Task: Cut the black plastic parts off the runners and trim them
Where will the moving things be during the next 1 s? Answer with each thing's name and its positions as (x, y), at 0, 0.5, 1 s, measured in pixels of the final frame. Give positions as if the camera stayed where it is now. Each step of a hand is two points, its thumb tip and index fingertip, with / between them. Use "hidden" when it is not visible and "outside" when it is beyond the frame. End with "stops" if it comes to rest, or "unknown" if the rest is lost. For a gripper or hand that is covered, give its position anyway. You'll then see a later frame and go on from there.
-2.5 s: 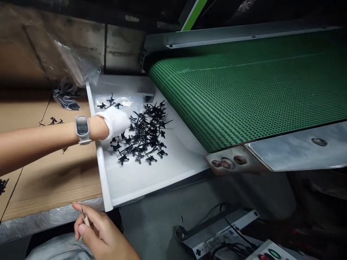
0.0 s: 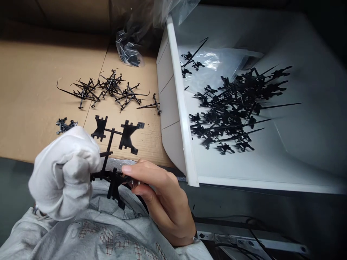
left hand: (91, 159)/(90, 169) (100, 156)/(87, 170) (115, 170)/(94, 162)
right hand: (130, 190)/(116, 169) (133, 190)/(117, 172) (135, 194)/(120, 171)

